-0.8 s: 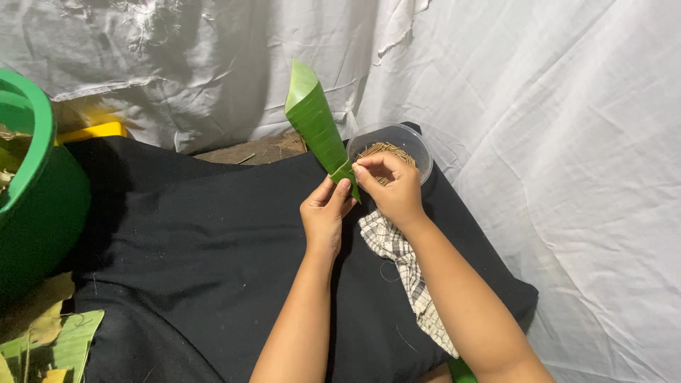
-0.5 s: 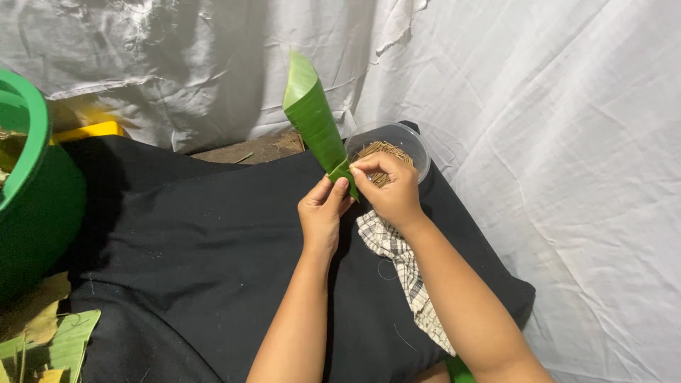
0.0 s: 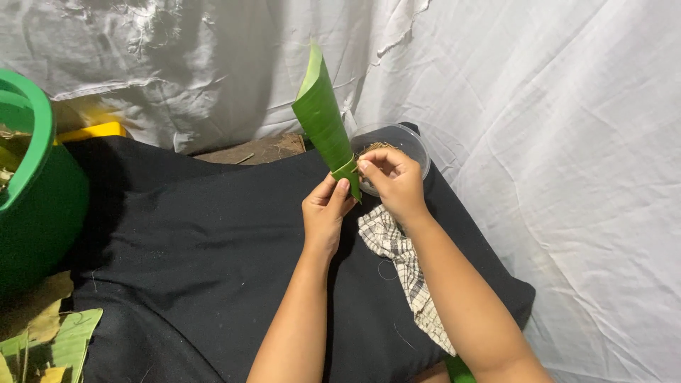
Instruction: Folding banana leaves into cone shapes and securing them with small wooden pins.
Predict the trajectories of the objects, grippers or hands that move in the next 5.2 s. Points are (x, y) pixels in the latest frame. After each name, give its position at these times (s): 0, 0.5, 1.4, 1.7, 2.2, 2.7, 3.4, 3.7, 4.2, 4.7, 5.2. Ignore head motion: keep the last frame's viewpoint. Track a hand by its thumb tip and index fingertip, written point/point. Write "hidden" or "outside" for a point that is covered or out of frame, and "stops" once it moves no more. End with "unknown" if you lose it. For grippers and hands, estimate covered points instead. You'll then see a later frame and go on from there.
green banana leaf cone: (325, 122) (330, 124) (323, 124) (326, 126) (330, 126) (386, 133) (241, 307) (263, 279) (250, 305) (249, 302) (192, 312)
left hand: (346, 182)/(338, 167) (348, 183)/(343, 167) (347, 183)/(342, 167) (346, 182)/(342, 164) (350, 181)/(347, 168) (354, 197)/(336, 180) (189, 267)/(199, 250) (191, 274)/(191, 252) (212, 271)/(220, 252) (241, 279)/(204, 261) (238, 368)/(157, 300)
right hand: (361, 163)/(361, 159) (360, 163)/(360, 162) (352, 169)/(353, 161) (354, 168)/(354, 160) (351, 174)/(353, 166) (368, 164)/(444, 118) (259, 345)/(242, 334) (288, 303)/(324, 271) (263, 320)/(272, 285) (275, 304)/(255, 301) (250, 293)/(227, 270)

